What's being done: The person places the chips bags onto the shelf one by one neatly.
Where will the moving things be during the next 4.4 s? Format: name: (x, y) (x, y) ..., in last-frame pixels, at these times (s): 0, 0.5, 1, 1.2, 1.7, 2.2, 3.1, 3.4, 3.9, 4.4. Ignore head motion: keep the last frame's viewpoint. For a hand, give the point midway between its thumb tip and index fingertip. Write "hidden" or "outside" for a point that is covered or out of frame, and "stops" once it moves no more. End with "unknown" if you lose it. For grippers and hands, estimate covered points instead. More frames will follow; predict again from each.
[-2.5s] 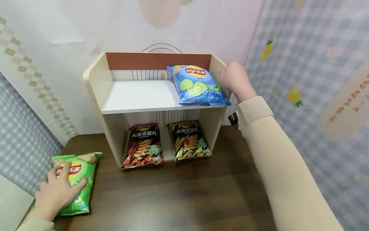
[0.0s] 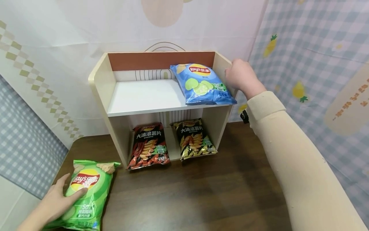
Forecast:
green Lay's chips bag: (86, 194) (88, 194) (88, 194) (88, 195) (87, 199) (96, 203) (120, 189) (127, 183) (137, 165) (145, 139)
left hand: (77, 179) (77, 182) (78, 184) (77, 186) (80, 189) (91, 189) (115, 177) (122, 173) (129, 162) (136, 139)

